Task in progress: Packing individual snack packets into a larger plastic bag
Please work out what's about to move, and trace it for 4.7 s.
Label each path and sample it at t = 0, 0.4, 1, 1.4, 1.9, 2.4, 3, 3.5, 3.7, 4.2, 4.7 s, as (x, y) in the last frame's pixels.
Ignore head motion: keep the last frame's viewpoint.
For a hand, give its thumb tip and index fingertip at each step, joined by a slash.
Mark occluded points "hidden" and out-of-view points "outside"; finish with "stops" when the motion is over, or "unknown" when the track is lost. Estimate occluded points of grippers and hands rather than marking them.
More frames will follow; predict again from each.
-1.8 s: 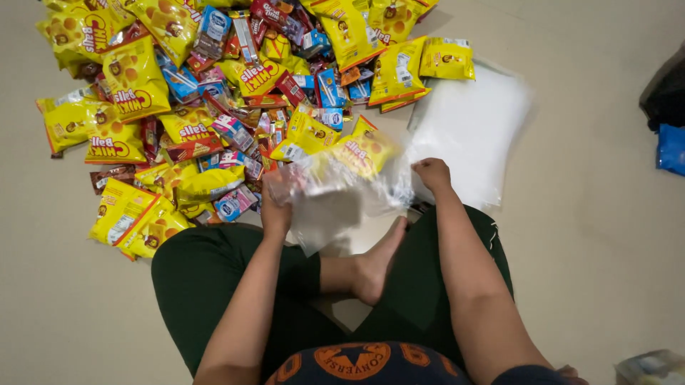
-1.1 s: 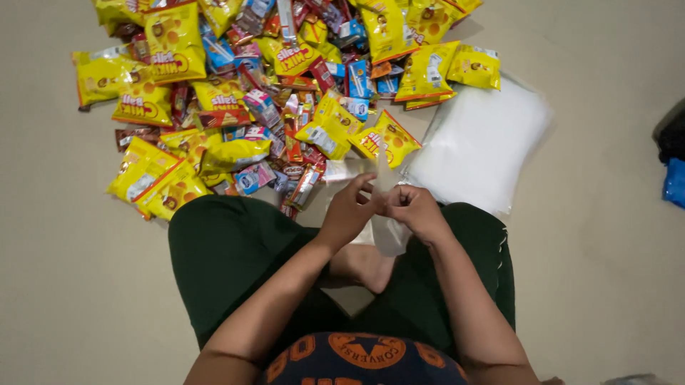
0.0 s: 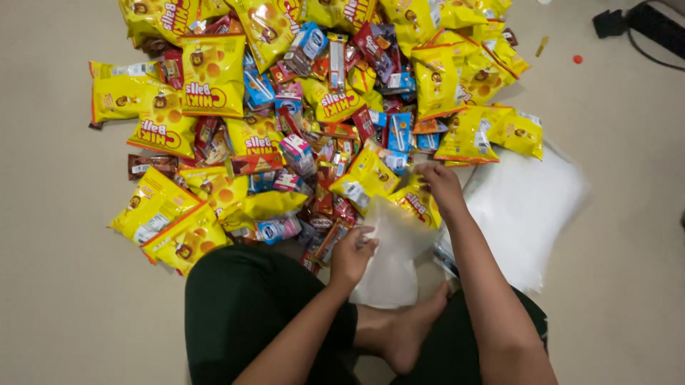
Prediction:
clear plastic bag: (391, 255) (385, 258) (386, 255) (385, 269) (423, 299) (433, 295) (426, 290) (419, 297) (418, 298) (424, 297) (413, 290)
blue milk carton: (399, 132) (400, 133) (433, 168) (432, 257) (466, 298) (444, 298) (436, 325) (498, 349) (518, 361) (499, 334) (430, 292)
left hand: (375, 241)/(372, 229) (365, 238)/(366, 232) (364, 237)/(358, 222) (389, 259)/(354, 219) (422, 272)/(420, 261) (425, 274)/(425, 254) (402, 256)/(405, 240) (409, 258)/(410, 244) (424, 262)/(423, 245) (432, 267)/(433, 252) (426, 281)/(418, 254)
right hand: (419, 166)/(420, 168) (395, 139)/(412, 141) (436, 169)/(435, 173) (448, 263)/(423, 253) (457, 302)/(462, 293) (426, 305)/(446, 291) (422, 330)/(436, 310) (501, 361)/(489, 331) (543, 365)/(496, 320) (506, 334)/(500, 316) (424, 284)/(430, 284)

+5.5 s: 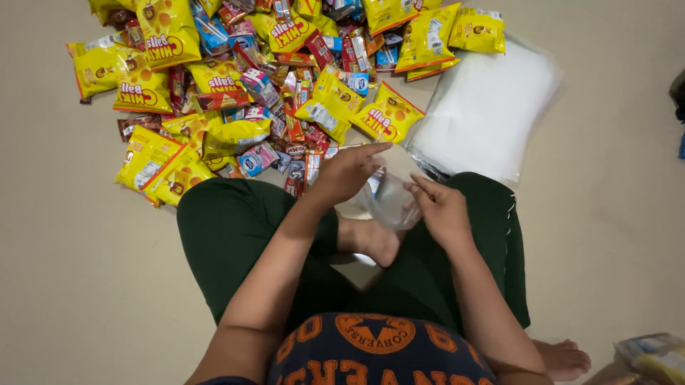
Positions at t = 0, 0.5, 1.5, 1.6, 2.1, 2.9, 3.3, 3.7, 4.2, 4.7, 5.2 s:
clear plastic bag: (387, 196) (398, 210) (395, 217) (389, 217) (389, 234) (388, 230) (361, 162) (357, 135) (375, 165) (375, 157) (373, 150)
blue milk carton: (377, 184) (376, 200) hidden hidden hidden hidden (342, 182) (333, 167) hidden hidden hidden
yellow Chiki Balls packet: (387, 114) (387, 114) (387, 114) (387, 114) (387, 114) (387, 114) (387, 114) (387, 114) (386, 118) (440, 71) (436, 48)
left hand: (378, 164)/(390, 141) (382, 174)/(400, 146) (368, 228)/(391, 181) (370, 229)/(381, 179) (360, 240)/(371, 239) (338, 238)/(342, 211) (307, 153)/(322, 133) (309, 132)/(321, 115) (330, 158)/(336, 136) (328, 146)/(342, 116) (329, 134)/(342, 108)
right hand: (410, 190)/(408, 176) (414, 234)/(405, 210) (417, 236)/(422, 203) (429, 223)/(430, 199) (451, 239)/(443, 235) (433, 233)/(425, 220) (425, 154)/(405, 146) (425, 103)/(408, 92) (391, 112)/(401, 123) (452, 79)/(448, 65) (433, 86)/(464, 41)

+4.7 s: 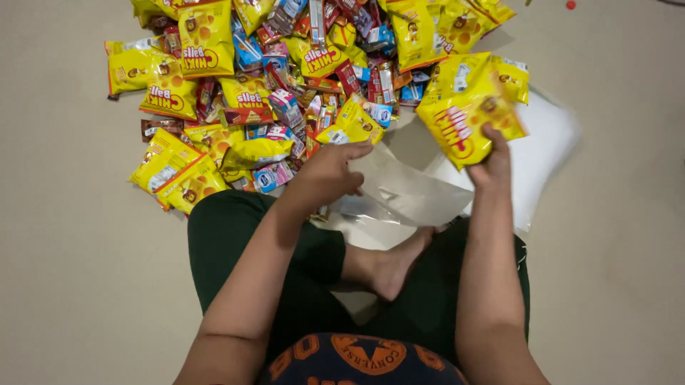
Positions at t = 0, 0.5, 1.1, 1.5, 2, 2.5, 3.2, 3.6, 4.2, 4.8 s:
clear plastic bag: (401, 195) (400, 187) (383, 192) (397, 185) (388, 189) (380, 233) (370, 247) (372, 264) (377, 247) (380, 247)
yellow Chiki Balls packet: (471, 115) (484, 111) (431, 177) (385, 180) (367, 188) (357, 221) (361, 224) (362, 238) (363, 239) (368, 240)
gold wafer bar: (362, 178) (362, 178) (362, 178) (362, 178) (362, 178) (362, 178) (360, 180) (454, 170) (384, 245) (402, 241)
left hand: (356, 178)/(373, 149) (359, 167)/(373, 141) (351, 172)/(365, 142) (351, 173)/(367, 142) (325, 193)/(352, 155) (327, 244)/(354, 207) (334, 247)/(359, 205) (336, 258)/(359, 215) (336, 254)/(357, 209) (339, 262)/(363, 213)
right hand: (482, 124)/(478, 109) (476, 141)/(512, 103) (426, 196)/(463, 163) (456, 192)/(453, 157) (459, 190)/(445, 182) (438, 215)/(427, 209) (371, 191)/(370, 177) (461, 187)/(466, 174) (395, 260)/(394, 242) (414, 256)/(422, 237)

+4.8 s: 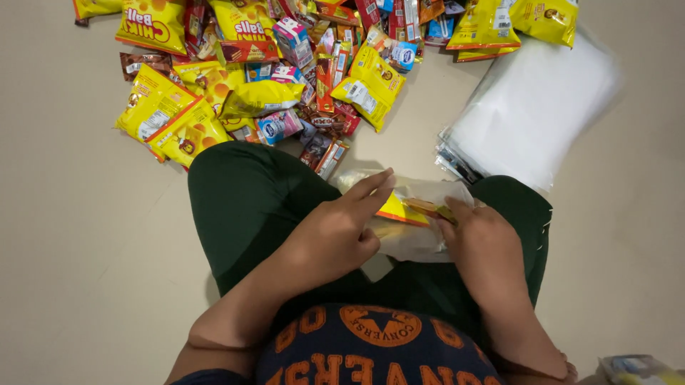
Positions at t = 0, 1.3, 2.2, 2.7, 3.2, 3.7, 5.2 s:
clear plastic bag: (407, 216) (413, 110) (401, 106) (398, 139) (390, 142) (396, 146) (368, 95)
yellow Chiki Balls packet: (396, 209) (391, 124) (362, 97) (353, 122) (354, 129) (366, 130) (347, 94)
gold wafer bar: (428, 209) (390, 113) hidden hidden hidden hidden hidden
long red snack packet: (368, 12) (368, 12) outside (445, 161) hidden hidden hidden
left hand: (365, 234)/(393, 180) (355, 121)/(367, 73) (362, 154)/(389, 104) (357, 168)/(378, 126) (359, 175)/(381, 136) (345, 163)/(370, 115) (337, 147)/(352, 107)
right hand: (440, 224)/(450, 204) (510, 80)/(476, 53) (485, 10)/outside (498, 208)/(478, 171) (423, 147)/(436, 148) (480, 159)/(464, 141) (314, 21)/(321, 10)

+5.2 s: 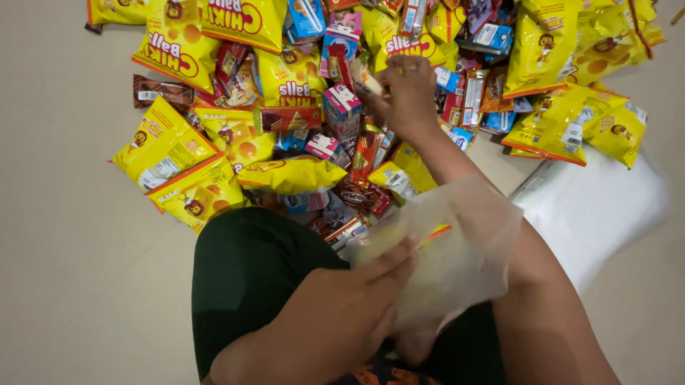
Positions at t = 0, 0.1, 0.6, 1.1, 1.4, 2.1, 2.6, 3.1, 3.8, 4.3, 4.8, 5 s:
clear plastic bag: (439, 251) (451, 257) (461, 299) (455, 308) (463, 285) (477, 251) (480, 272) (461, 284) (450, 253) (407, 222) (442, 251) (471, 305)
yellow Chiki Balls packet: (412, 241) (416, 242) (415, 271) (416, 277) (427, 262) (453, 231) (439, 253) (440, 265) (416, 252) (413, 264) (411, 276) (411, 280)
small orange snack packet: (367, 79) (389, 78) outside hidden hidden hidden hidden hidden hidden hidden hidden hidden
small pink candy packet: hidden hidden hidden hidden hidden hidden (596, 129) (479, 290) hidden hidden hidden hidden
small red candy packet: hidden hidden hidden hidden hidden outside hidden hidden hidden (380, 9) (489, 68) (650, 185)
left hand: (390, 309)/(416, 258) (392, 301)/(419, 250) (409, 368)/(452, 308) (396, 367)/(444, 312) (405, 317)/(439, 275) (399, 283)/(451, 248) (410, 300)/(459, 260) (407, 311)/(453, 268) (368, 285)/(417, 235) (348, 282)/(395, 243) (397, 314)/(434, 269) (424, 368)/(474, 317)
right hand: (370, 94)/(380, 82) (398, 94)/(406, 78) (555, 350)/(551, 315) (492, 348)/(496, 328) (562, 239)/(567, 232) (463, 78)/(464, 72) (600, 127)/(589, 130) (512, 322)/(504, 302) (494, 107)/(494, 103) (369, 26)/(350, 13) (481, 65)/(494, 61) (643, 188)/outside

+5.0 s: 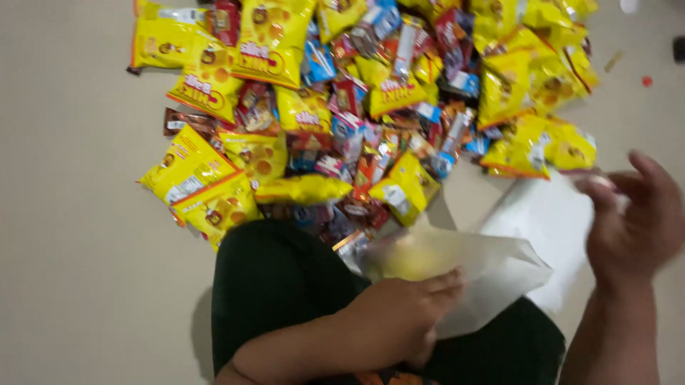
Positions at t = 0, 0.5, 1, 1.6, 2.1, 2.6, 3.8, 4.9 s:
clear plastic bag: (460, 276) (455, 368) outside (445, 317) (590, 285) outside outside outside
yellow Chiki Balls packet: (409, 260) (429, 349) outside (429, 329) (566, 284) outside outside outside
left hand: (424, 333)/(463, 287) outside/(439, 329) outside/(432, 351) (391, 337)/(419, 305) (391, 293)/(388, 269) (413, 320)/(416, 307) (402, 311)/(403, 297) (414, 320)/(409, 308)
right hand: (584, 179)/(621, 164) outside/(511, 384) (604, 367)/(620, 350) (430, 269)/(422, 260) (626, 316)/(607, 303) outside outside outside

